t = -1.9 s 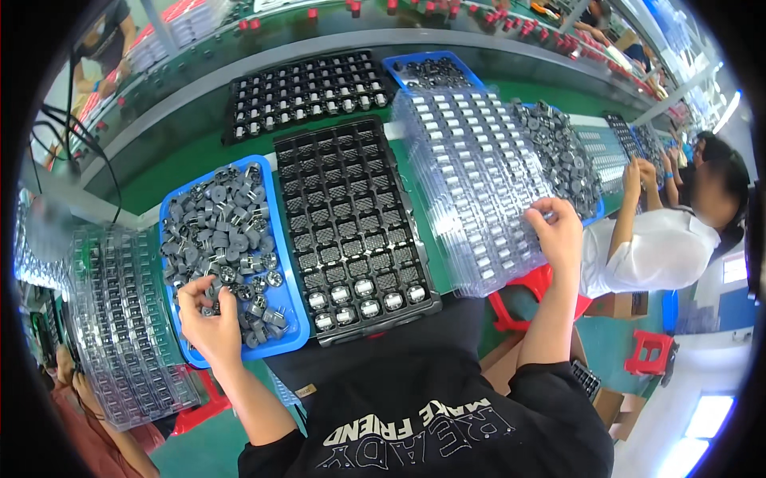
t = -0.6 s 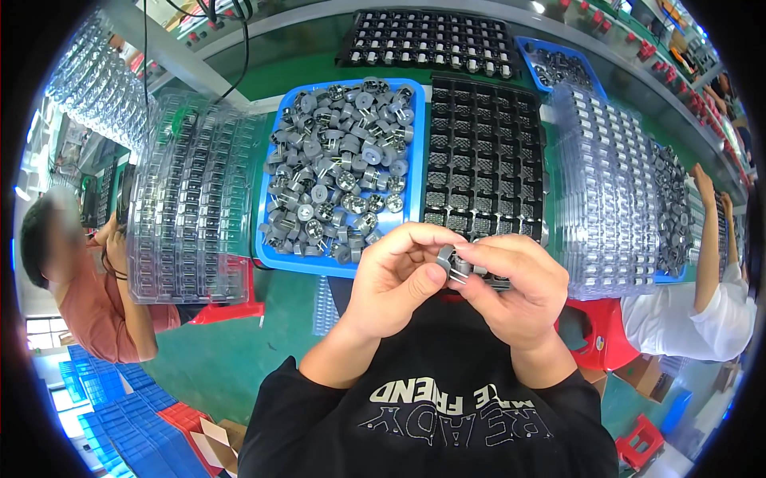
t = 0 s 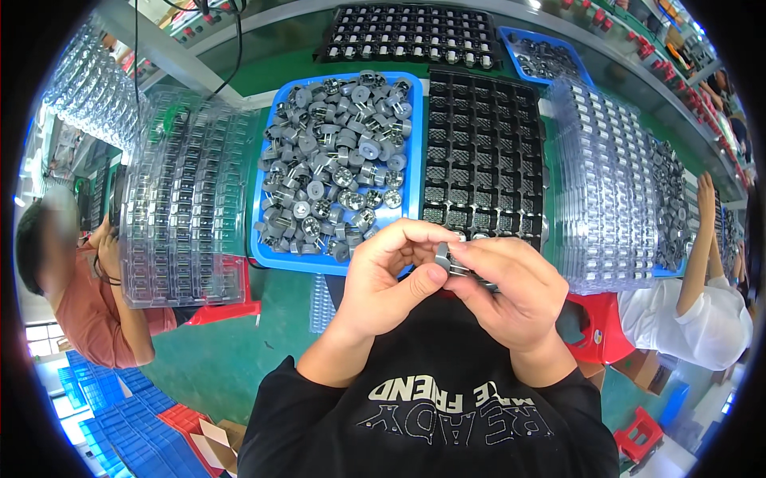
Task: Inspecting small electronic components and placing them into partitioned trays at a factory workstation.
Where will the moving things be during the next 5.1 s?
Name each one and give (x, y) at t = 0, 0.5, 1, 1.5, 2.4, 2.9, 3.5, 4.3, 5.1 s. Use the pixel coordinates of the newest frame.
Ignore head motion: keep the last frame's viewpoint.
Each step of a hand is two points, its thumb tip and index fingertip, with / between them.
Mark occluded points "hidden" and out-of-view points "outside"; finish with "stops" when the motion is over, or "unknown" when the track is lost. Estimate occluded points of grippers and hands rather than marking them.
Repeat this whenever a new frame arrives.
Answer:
small blue plastic tray: (545, 59) (545, 59) (545, 59) (499, 40) (483, 28) (341, 142) (390, 116) (366, 29) (366, 29)
grey round pronged component: (444, 257) (453, 252) (443, 232) (433, 215) stops
left hand: (443, 271)/(447, 235) (442, 277)/(434, 234) (373, 285)/(375, 267) (392, 317)/(394, 308) (336, 280)/(333, 272) (353, 228)/(323, 157) (370, 201)/(348, 164) (397, 228)/(385, 212) (333, 208)/(330, 213)
right hand: (448, 276)/(460, 247) (467, 258)/(476, 251) (441, 225)/(443, 214) (523, 56)/(523, 55) (533, 51)/(526, 53) (416, 131)/(436, 66) (483, 102)/(490, 49) (481, 45)/(479, 48) (636, 204)/(646, 196)

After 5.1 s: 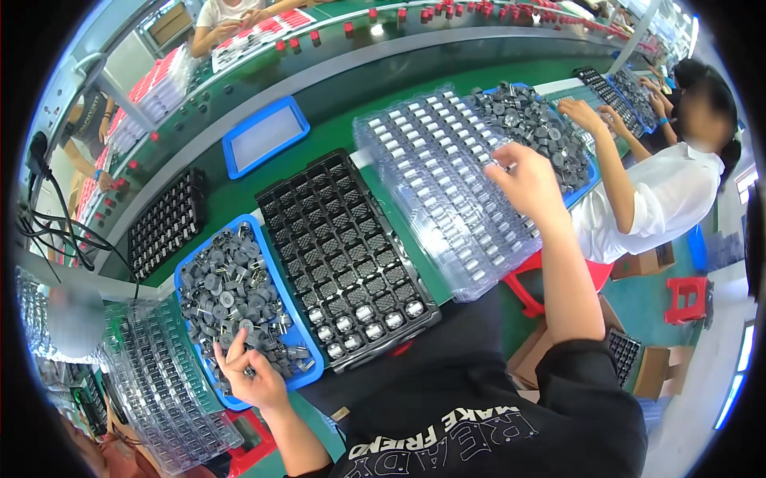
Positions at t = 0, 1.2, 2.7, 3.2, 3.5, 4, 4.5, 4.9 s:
grey round pronged component: (249, 370) (327, 335) (336, 367) (344, 362) (392, 256) (398, 276) (402, 294) (402, 294)
small silver metal cylinder: hidden (379, 319) (337, 368) (342, 363) hidden hidden hidden hidden
left hand: (249, 352)/(250, 356) (319, 347)/(308, 308) (308, 341)/(342, 356) (314, 346)/(342, 350) outside/(306, 463) unknown
right hand: (494, 173)/(501, 156) (384, 327)/(374, 317) (341, 383)/(331, 366) (345, 373)/(352, 358) (407, 266)/(406, 262) (417, 289)/(415, 289) (452, 187)/(455, 171) (444, 148)/(454, 142)

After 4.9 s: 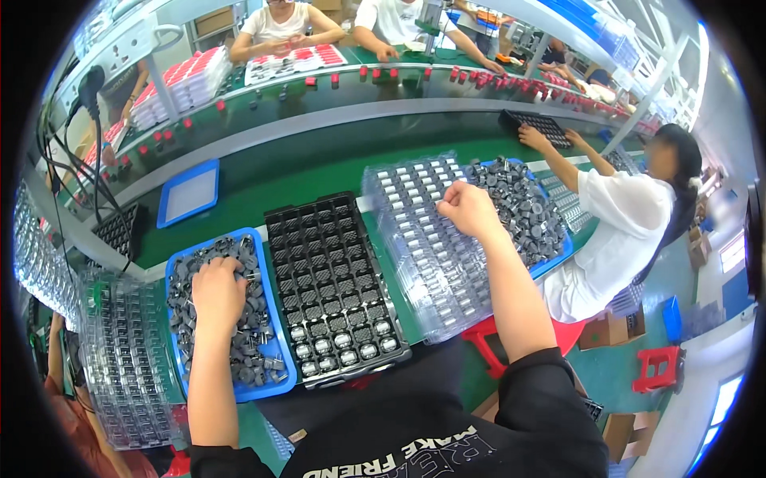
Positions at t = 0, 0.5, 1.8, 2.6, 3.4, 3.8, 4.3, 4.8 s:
grey round pronged component: hidden (225, 278) (324, 340) (332, 347) (335, 327) (337, 318) stops
grey round pronged component: hidden hidden hidden hidden hidden hidden (285, 338) (315, 346)
left hand: (239, 286)/(235, 268) (230, 287)/(227, 275) (315, 348)/(322, 322) (323, 358)/(320, 333) (238, 321)/(232, 311) (212, 326)/(209, 308) (264, 347)/(271, 323) (284, 340)/(320, 333)
right hand: (441, 205)/(450, 201) (444, 210)/(444, 204) (321, 360)/(323, 334) (326, 359)/(333, 346) (353, 322)/(345, 316) (491, 244)/(498, 228) (490, 216)/(488, 211) (415, 297)/(410, 287)

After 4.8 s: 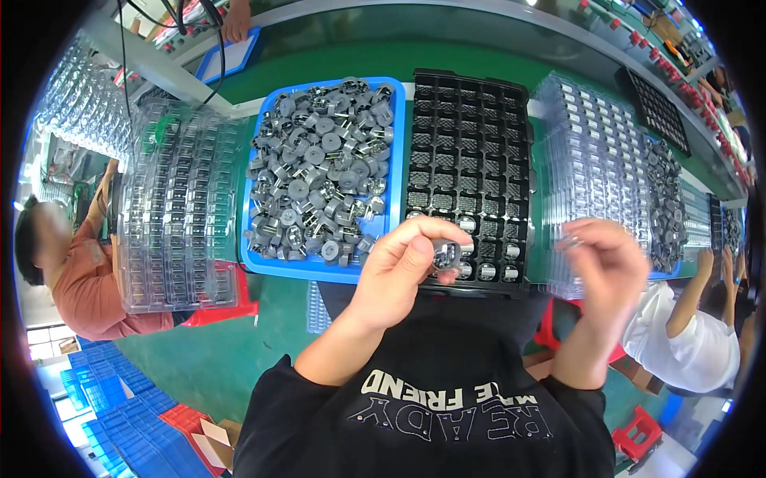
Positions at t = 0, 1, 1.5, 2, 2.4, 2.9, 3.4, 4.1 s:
grey round pronged component: (445, 253) (457, 280) (485, 236) (488, 244) (491, 250) stops
grey round pronged component: hidden hidden hidden hidden hidden (309, 178) (414, 221) (441, 258)
small silver metal cylinder: (566, 243) (458, 284) hidden hidden hidden hidden hidden hidden
small silver metal cylinder: hidden hidden hidden hidden hidden hidden (579, 237) (450, 266)
left hand: (421, 237)/(459, 239) (442, 258)/(459, 274) (398, 229)/(390, 208) (324, 175)/(305, 160) (296, 178)/(292, 157) (302, 179)/(309, 167) (411, 233)/(414, 195) (427, 279)/(423, 223)
right hand: (574, 245)/(578, 232) (454, 292)/(460, 271) (499, 247)/(501, 245) (504, 259)/(503, 252) (630, 259)/(644, 254) (635, 266)/(637, 258) (584, 244)/(587, 232) (432, 292)/(462, 255)

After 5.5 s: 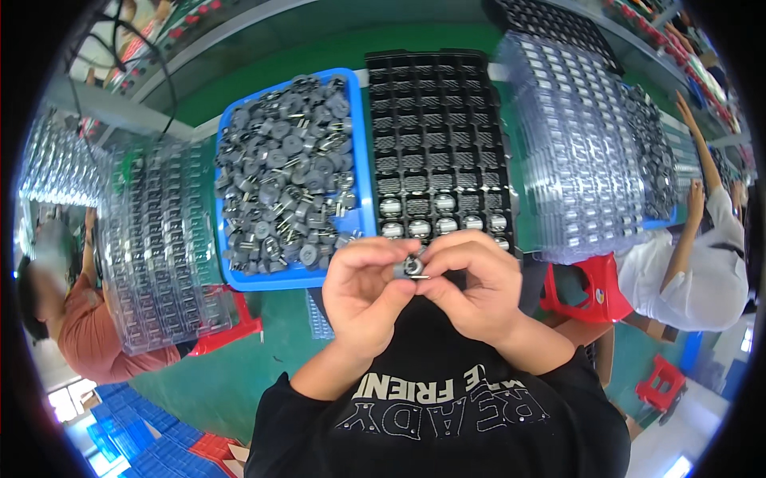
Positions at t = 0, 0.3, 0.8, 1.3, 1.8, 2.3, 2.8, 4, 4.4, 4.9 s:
grey round pronged component: (409, 266) (489, 214) (496, 201) stops
grey round pronged component: hidden hidden hidden hidden (269, 181) (424, 237) (432, 262) hidden (470, 180) (470, 180)
left hand: (414, 286)/(389, 254) (370, 252)/(357, 222) (309, 177)/(293, 161) (258, 169)/(267, 156) (241, 179)/(276, 161) (396, 217)/(435, 221) (401, 260)/(436, 249) (332, 176)/(328, 157) (322, 163)/(315, 153) (275, 173)/(279, 157)
right hand: (417, 283)/(431, 269) (502, 226)/(503, 224) (553, 205)/(557, 178) (620, 224)/(632, 222) (636, 216)/(634, 207) (470, 267)/(466, 260) (422, 292)/(441, 249) (474, 183)/(479, 181) (594, 208)/(608, 186) (617, 233)/(631, 223)

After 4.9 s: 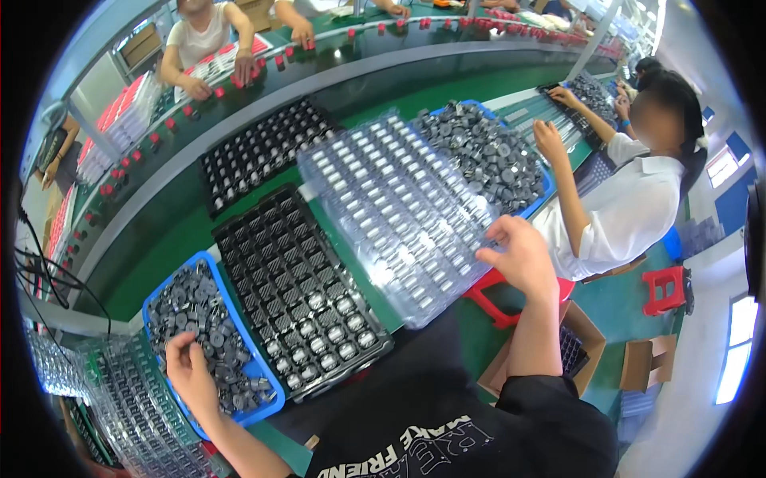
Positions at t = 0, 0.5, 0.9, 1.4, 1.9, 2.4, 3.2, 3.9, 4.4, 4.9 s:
grey round pronged component: hidden (207, 365) (282, 348) (274, 379) (276, 383) (308, 309) (315, 324) (315, 324) (315, 324) hidden
grey round pronged component: hidden hidden hidden hidden hidden hidden hidden (199, 342) (254, 363) (264, 370)
small silver metal cylinder: hidden hidden (394, 291) (280, 379) hidden hidden hidden hidden hidden hidden
small silver metal cylinder: hidden hidden hidden hidden hidden hidden hidden hidden (314, 339) (274, 370)
left hand: (194, 348)/(191, 335) (213, 370)/(198, 347) (276, 361)/(275, 330) (274, 392)/(278, 356) (282, 396)/(278, 364) (248, 350)/(225, 331) (229, 328)/(226, 322) (196, 342)/(193, 324) (247, 377)/(245, 342) (263, 386)/(259, 350)
right hand: (485, 255)/(495, 236) (486, 266)/(484, 258) (401, 291)/(396, 284) (289, 395)/(280, 372) (289, 394)/(274, 381) (326, 313)/(325, 308) (427, 175)/(437, 161) (444, 169)/(438, 161) (322, 345)/(307, 331) (275, 390)/(269, 361)

